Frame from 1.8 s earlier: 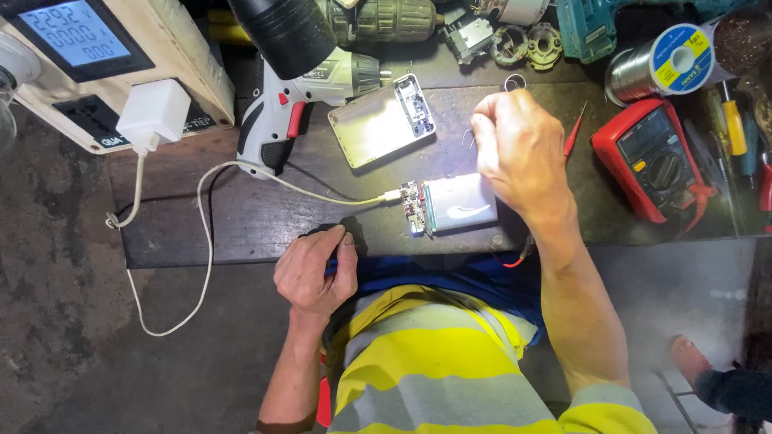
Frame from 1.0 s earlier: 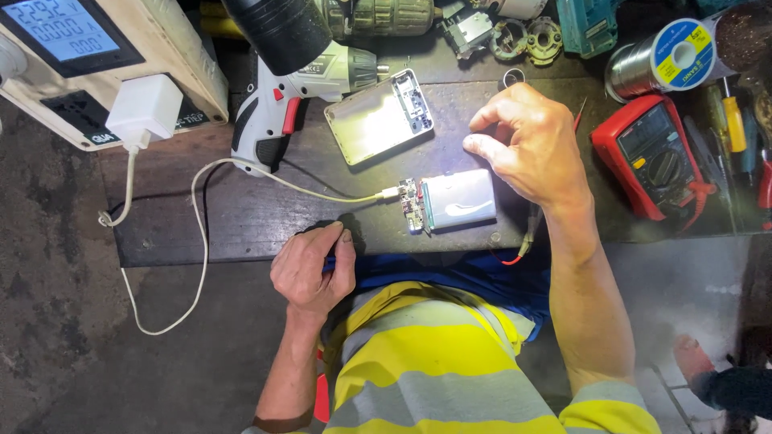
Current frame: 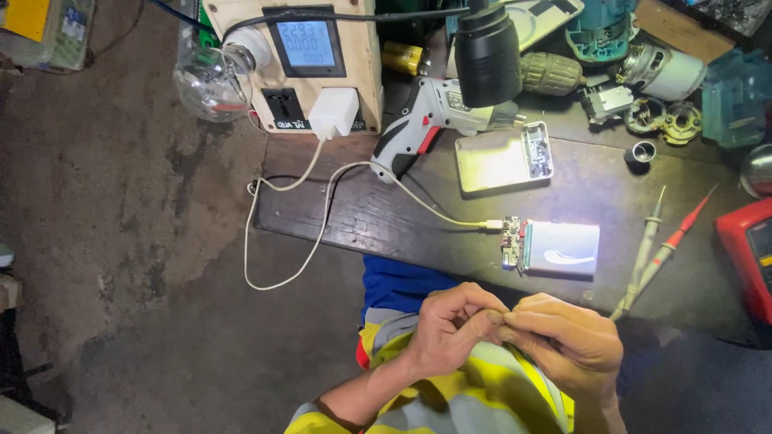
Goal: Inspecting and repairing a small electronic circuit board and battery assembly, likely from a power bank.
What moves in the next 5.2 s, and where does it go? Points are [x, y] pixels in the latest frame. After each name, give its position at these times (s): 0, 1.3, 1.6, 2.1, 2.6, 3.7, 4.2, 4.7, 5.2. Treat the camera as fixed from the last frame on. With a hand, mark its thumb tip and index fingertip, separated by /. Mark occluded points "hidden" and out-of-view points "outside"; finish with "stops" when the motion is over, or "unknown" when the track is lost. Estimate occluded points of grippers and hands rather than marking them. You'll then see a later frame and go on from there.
short bent piece of wire: [504, 316] [516, 288] [521, 286] [530, 265] [533, 223] [520, 225] stops
left hand: [497, 315]/[501, 315] [509, 278]/[510, 300] [514, 273]/[517, 299] [516, 263]/[524, 261] [502, 241]/[504, 236] [516, 234]/[513, 239] [515, 230]/[516, 234] [511, 231]/[513, 230] [510, 232]/[513, 229]
right hand: [494, 335]/[507, 325] [521, 293]/[523, 290] [524, 287]/[525, 286] [543, 264]/[534, 267] [556, 225]/[536, 228] [537, 225]/[528, 229] [537, 226]/[525, 229] [536, 214]/[528, 221] [531, 217]/[528, 221]

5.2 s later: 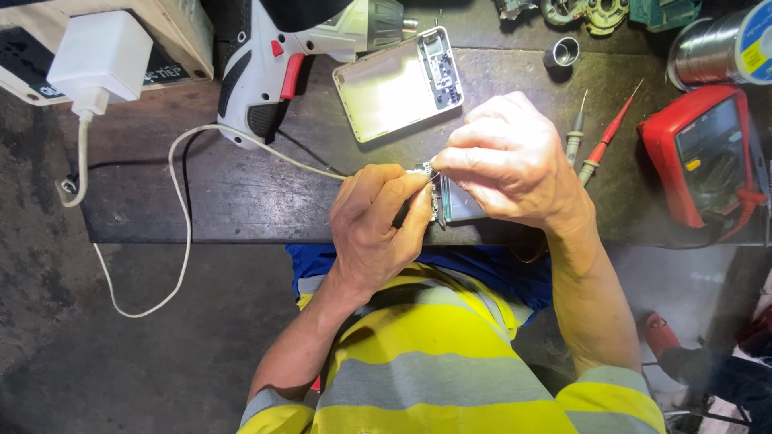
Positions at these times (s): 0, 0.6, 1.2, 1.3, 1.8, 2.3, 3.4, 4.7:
short bent piece of wire: [431, 169] [438, 170] [446, 171] [448, 172] [443, 169] stops
right hand: [444, 166]/[442, 169] [474, 143]/[469, 137] [464, 169]/[450, 166] [463, 171]/[453, 165] [469, 150]/[448, 163] [476, 146]/[449, 155] [460, 155]/[442, 154] [439, 169]/[445, 159]

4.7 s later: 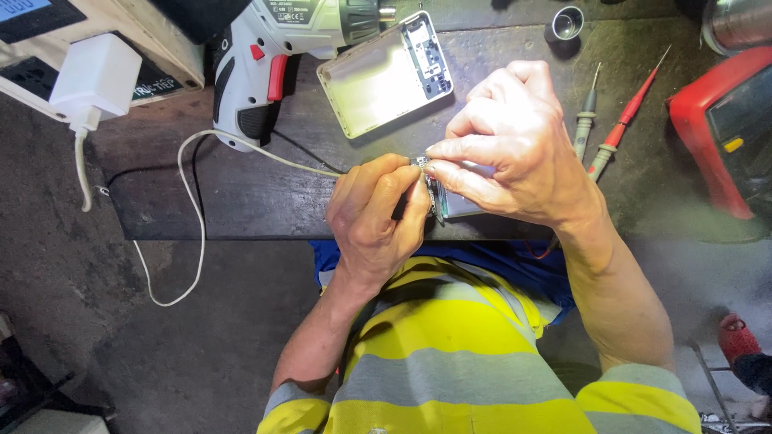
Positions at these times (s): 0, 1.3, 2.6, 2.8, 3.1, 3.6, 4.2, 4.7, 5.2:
short bent piece of wire: [423, 162] [424, 161] [405, 148] [405, 148] [416, 146] [419, 147] [427, 130] [417, 133] [409, 129]
left hand: [418, 174]/[418, 175] [416, 203]/[407, 181] [418, 200]/[408, 181] [390, 179]/[393, 176] [391, 153]/[402, 139] [395, 139]/[391, 140] [401, 142]/[413, 128] [407, 135]/[376, 158] [379, 166]/[391, 144]
right hand: [422, 164]/[430, 153] [426, 160]/[431, 155] [425, 156]/[428, 145] [435, 137]/[440, 137] [442, 138]/[436, 128] [441, 136]/[435, 128] [447, 134]/[434, 121] [439, 128]/[433, 113] [411, 133]/[426, 109]

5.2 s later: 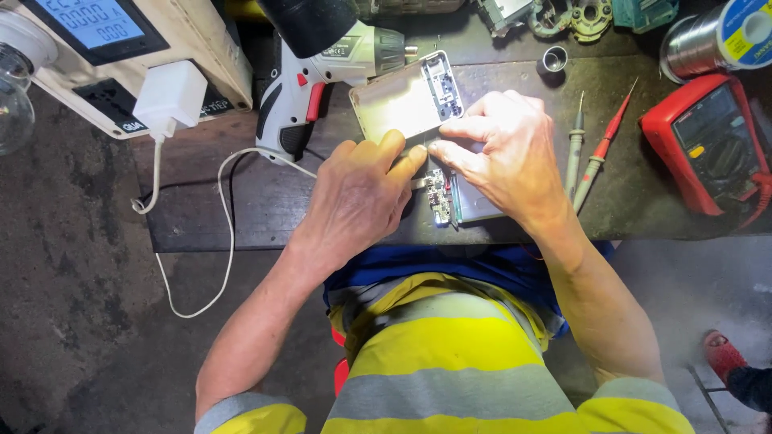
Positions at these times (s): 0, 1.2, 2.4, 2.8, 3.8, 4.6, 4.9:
short bent piece of wire: [428, 145] [434, 153] [460, 191] [467, 186] [463, 197] [470, 212] [467, 213]
left hand: [401, 177]/[413, 157] [396, 183]/[386, 179] [458, 196]/[461, 187] [451, 196]/[461, 183] [453, 196]/[462, 190] [444, 217]/[445, 216] [444, 225]/[444, 225]
right hand: [429, 148]/[441, 129] [437, 157]/[448, 144] [457, 203]/[464, 197] [481, 195]/[480, 186] [474, 204]/[474, 204] [483, 204]/[484, 223] [478, 212]/[480, 229]

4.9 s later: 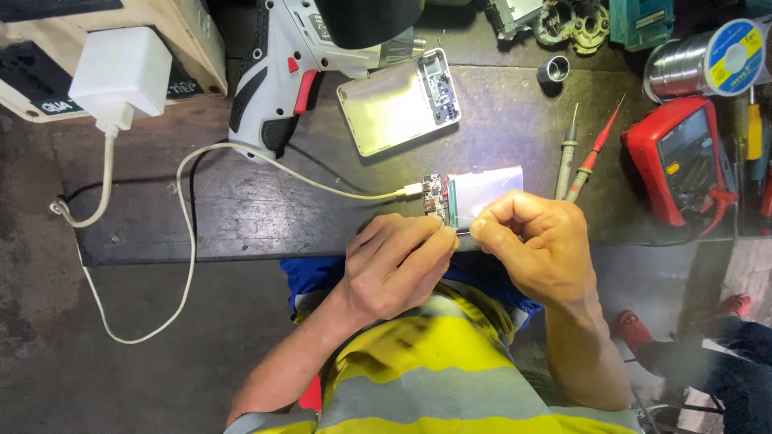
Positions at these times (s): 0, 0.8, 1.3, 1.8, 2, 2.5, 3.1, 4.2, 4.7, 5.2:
short bent piece of wire: [466, 219] [452, 191] [450, 195] [453, 194] [452, 196] [445, 195] [444, 186] [444, 175] stops
circuit board with attached battery: [473, 199] [469, 203] [467, 203] [468, 204] [466, 204] [466, 205] [466, 207] [460, 209] stops
left hand: [453, 236]/[453, 236] [438, 202]/[440, 208] [441, 200]/[444, 202] [442, 202]/[445, 206] [441, 201]/[445, 205] [442, 199]/[442, 202] [439, 196]/[439, 199] [432, 192]/[437, 196] stops
right hand: [477, 218]/[478, 236] [459, 193]/[458, 191] [457, 197]/[457, 196] [459, 197]/[458, 189] [460, 197]/[458, 191] [457, 196]/[448, 194] [453, 182]/[450, 186] [463, 177]/[450, 169] stops

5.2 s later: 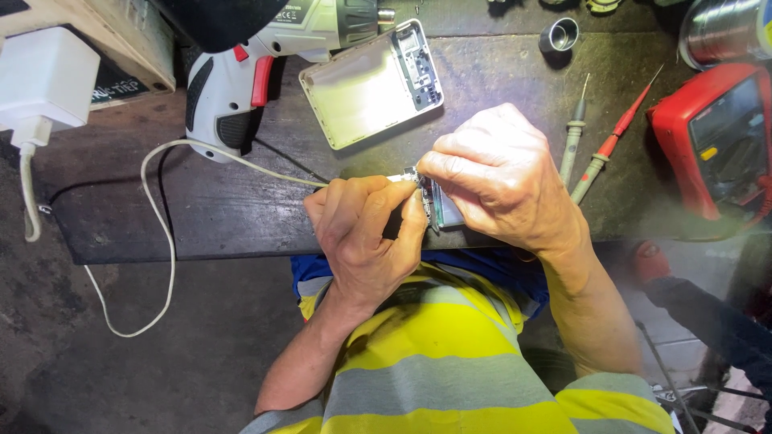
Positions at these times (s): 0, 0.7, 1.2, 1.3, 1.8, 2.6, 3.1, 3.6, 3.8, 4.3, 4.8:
left hand: [411, 189]/[412, 192] [411, 188]/[412, 193] [412, 187]/[413, 193] [412, 187]/[413, 192] [415, 186]/[416, 191] [416, 195]/[415, 195] [421, 219]/[413, 208] [427, 220]/[414, 204] stops

